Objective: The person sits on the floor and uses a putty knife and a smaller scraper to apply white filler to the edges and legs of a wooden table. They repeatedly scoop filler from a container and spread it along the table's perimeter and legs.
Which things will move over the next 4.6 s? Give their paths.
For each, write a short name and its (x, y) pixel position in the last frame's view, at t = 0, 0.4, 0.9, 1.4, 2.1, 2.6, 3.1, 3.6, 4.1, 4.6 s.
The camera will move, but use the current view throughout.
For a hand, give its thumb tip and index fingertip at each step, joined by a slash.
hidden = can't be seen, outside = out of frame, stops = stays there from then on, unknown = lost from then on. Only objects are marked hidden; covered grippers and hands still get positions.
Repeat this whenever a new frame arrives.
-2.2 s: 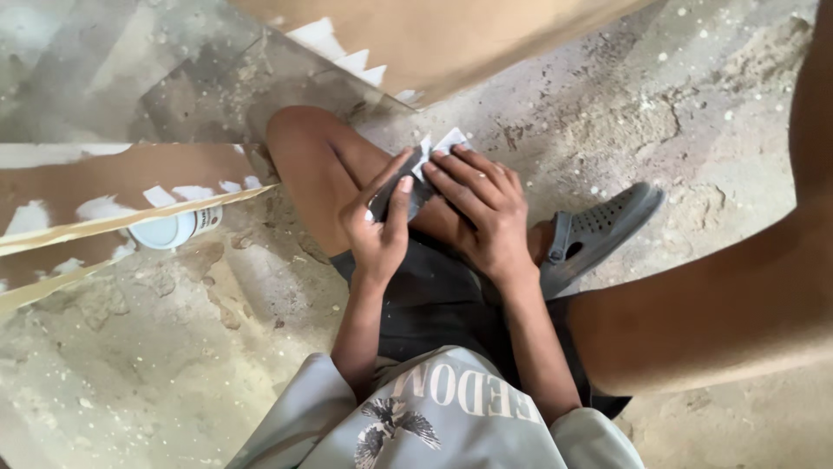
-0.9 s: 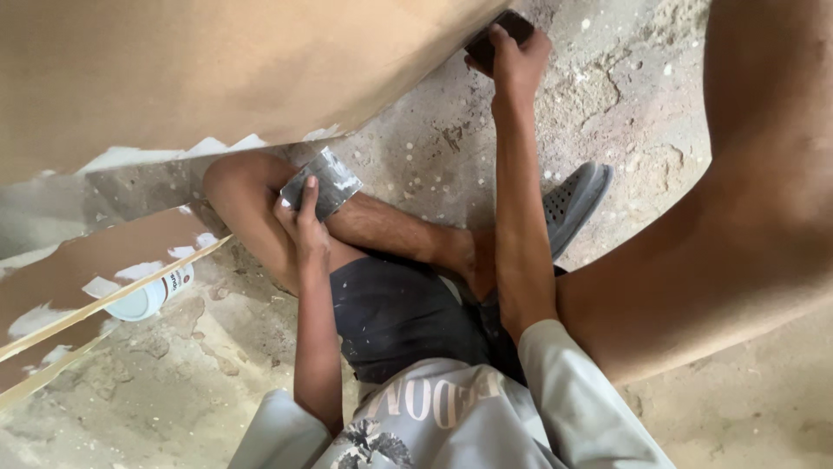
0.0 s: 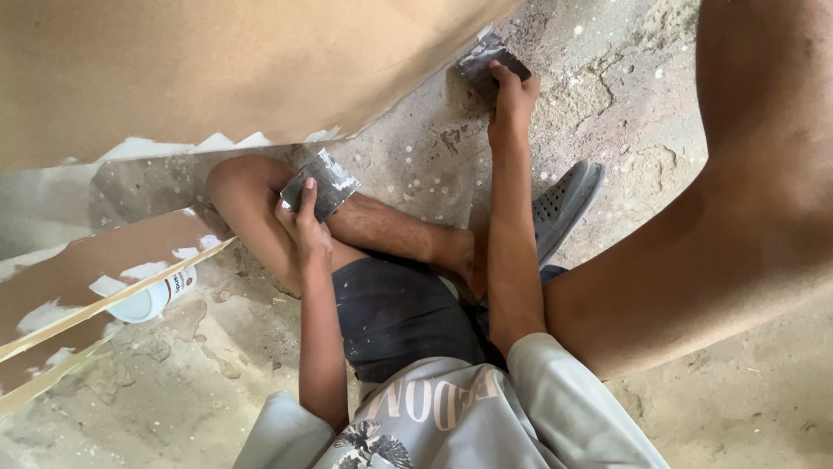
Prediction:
dark flat putty knife: (492, 68) (491, 63) (490, 61) (518, 38) (546, 22) (519, 28) (546, 19) outside outside outside
left hand: (308, 170)/(309, 164) (311, 169)/(312, 164) (313, 167)/(313, 161) (306, 165)/(306, 159) (300, 167)/(298, 159) (296, 164)/(297, 155) (297, 168)/(293, 156) (305, 162)/(305, 155) stops
right hand: (491, 42)/(497, 44) (488, 35)/(489, 40) (490, 36)/(492, 25) (517, 1)/(514, 3) outside outside outside outside outside outside

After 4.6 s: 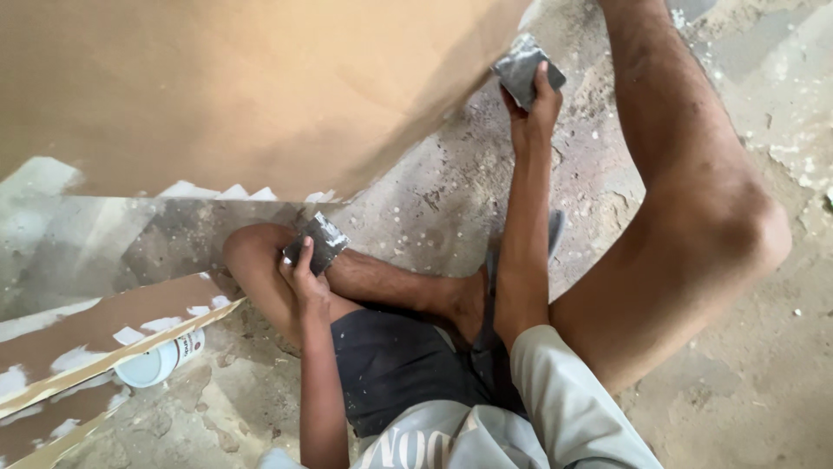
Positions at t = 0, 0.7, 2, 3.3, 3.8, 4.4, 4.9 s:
metal scraper blade with white filler: (315, 244) (315, 245) (308, 243) (261, 283) (263, 297) (207, 279) (237, 245)
dark flat putty knife: (527, 72) (476, 119) (411, 169) (329, 217) (320, 229) (292, 263) (347, 188)
left hand: (305, 229)/(305, 224) (306, 229)/(303, 222) (286, 243)/(278, 228) (264, 280)/(230, 270) (261, 286)/(234, 280) (201, 284)/(146, 276) (216, 250)/(175, 232)
right hand: (548, 44)/(525, 45) (487, 88)/(477, 95) (430, 187)/(434, 138) (358, 258)/(315, 239) (347, 266)/(299, 249) (338, 293)/(270, 277) (365, 202)/(352, 170)

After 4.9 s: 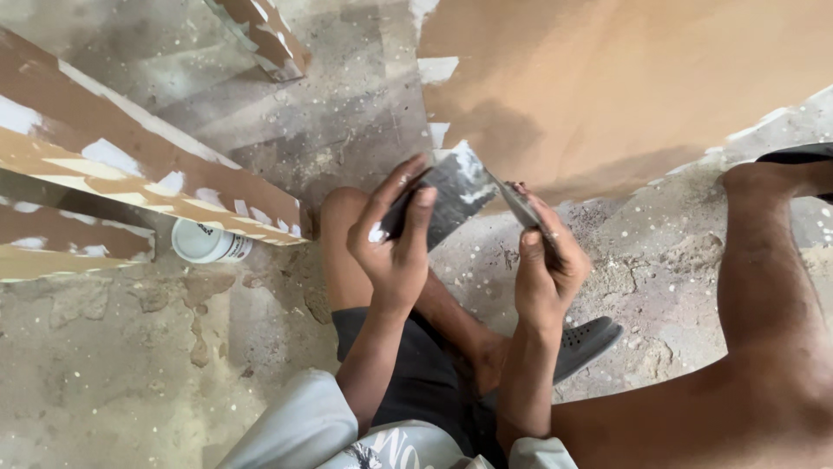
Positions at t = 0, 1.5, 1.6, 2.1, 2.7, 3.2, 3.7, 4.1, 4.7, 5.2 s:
metal scraper blade with white filler: (445, 195) (486, 268) stops
dark flat putty knife: (521, 208) (522, 328) (523, 334) (534, 347) (532, 352) (541, 349) (531, 360) (520, 357) (535, 348) (522, 358)
left hand: (429, 190)/(415, 160) (469, 387)/(524, 277) (468, 392)/(530, 284) (511, 379)/(552, 322) (508, 356)/(543, 339) (511, 357)/(544, 317) (506, 370)/(544, 327) (501, 371)/(540, 317) (488, 394)/(533, 307) (477, 420)/(544, 332)
right hand: (526, 226)/(535, 198) (528, 326)/(535, 319) (527, 330)/(536, 324) (534, 344)/(545, 335) (525, 346)/(539, 340) (541, 343)/(555, 333) (524, 351)/(540, 337) (513, 352)/(527, 337) (534, 343)/(547, 331) (518, 347)/(533, 338)

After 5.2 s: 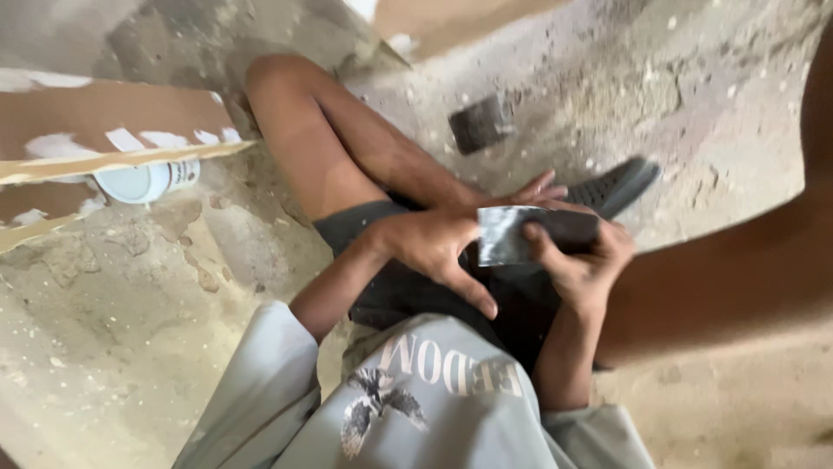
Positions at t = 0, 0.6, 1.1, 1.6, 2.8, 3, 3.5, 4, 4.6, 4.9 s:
metal scraper blade with white filler: (480, 124) (480, 124) (480, 124) (480, 124) (490, 154) (480, 163) (479, 175) (480, 192) (475, 210) (479, 216)
dark flat putty knife: (534, 234) (539, 227) (548, 223) (579, 221) (574, 177) (574, 188) (549, 206) (531, 227) (543, 232) (547, 231)
left hand: (486, 321)/(559, 208) (482, 316)/(542, 184) (475, 314)/(544, 198) (425, 247)/(521, 154) (478, 164)/(487, 152) (477, 165)/(475, 138) (491, 197)/(480, 164) (513, 203)/(522, 166) (506, 220)/(513, 174) (512, 224)/(512, 175)
right hand: (529, 224)/(545, 209) (534, 219)/(550, 205) (545, 217)/(564, 200) (595, 215)/(617, 210) (586, 193)/(582, 166) (595, 203)/(589, 176) (546, 211)/(561, 192) (524, 214)/(530, 214) (531, 218)/(544, 205) (533, 218)/(548, 206)

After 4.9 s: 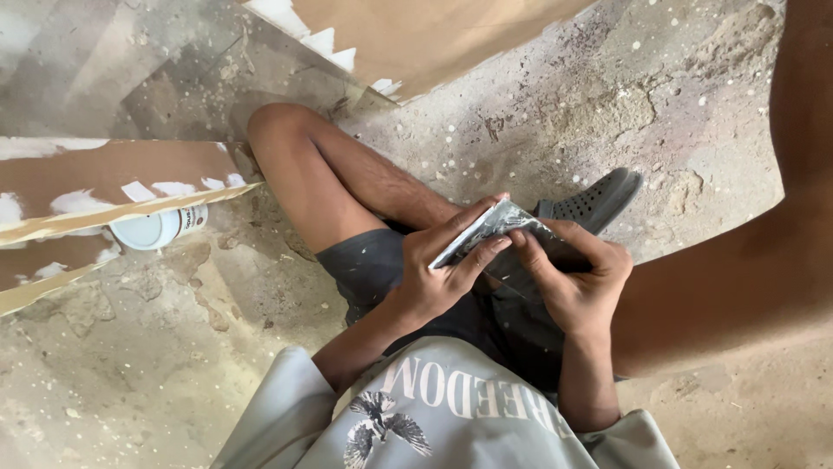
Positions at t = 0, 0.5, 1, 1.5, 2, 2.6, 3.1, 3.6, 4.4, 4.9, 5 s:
metal scraper blade with white filler: (467, 234) (470, 242) (477, 245) (482, 258) (497, 265) (465, 225) (456, 224) (494, 221) (534, 241) (531, 247) (530, 239)
dark flat putty knife: (536, 245) (527, 263) (513, 277) (515, 295) (511, 301) (544, 248) (539, 203) (481, 161) (456, 209) (468, 230) (462, 230)
left hand: (500, 240)/(495, 194) (480, 246)/(493, 209) (483, 263)/(510, 218) (494, 281)/(516, 228) (490, 307)/(528, 237) (486, 245)/(513, 186) (456, 209)/(453, 212) (478, 203)/(499, 170) (483, 219)/(478, 184) (477, 233)/(492, 204) (474, 237)/(493, 208)
right hand: (521, 233)/(535, 221) (512, 248)/(519, 232) (505, 272)/(510, 251) (508, 294)/(509, 269) (503, 306)/(507, 278) (554, 244)/(562, 222) (555, 212)/(557, 186) (495, 238)/(527, 205) (529, 244)/(537, 228) (521, 240)/(527, 238) (514, 241)/(518, 231)

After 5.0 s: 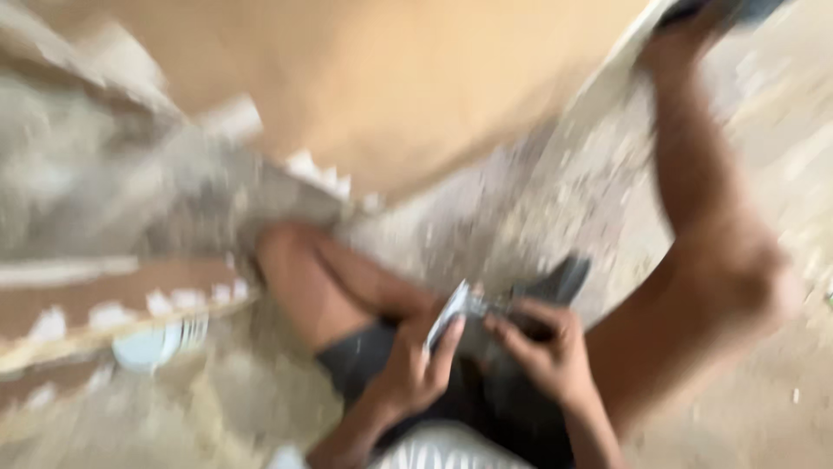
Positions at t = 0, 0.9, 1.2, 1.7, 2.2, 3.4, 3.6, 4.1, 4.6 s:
metal scraper blade with white filler: (505, 319) (494, 346) (500, 326) (470, 355) (393, 403) (484, 331) (492, 336) (452, 318) (322, 332)
dark flat putty knife: (446, 317) (425, 341) (420, 328) (401, 362) (330, 393) (407, 331) (422, 332) (394, 330) (358, 366)
left hand: (457, 322)/(470, 295) (448, 359)/(473, 312) (438, 326)/(444, 290) (407, 363)/(420, 330) (320, 414)/(357, 357) (426, 346)/(430, 297) (434, 350)/(446, 304) (401, 329)/(416, 309) (322, 339)/(353, 344)
right hand: (493, 323)/(496, 315) (479, 351)/(477, 330) (492, 324)/(499, 303) (453, 358)/(454, 338) (379, 411)/(368, 385) (468, 340)/(465, 311) (474, 338)/(471, 311) (450, 320)/(458, 314) (337, 345)/(317, 341)

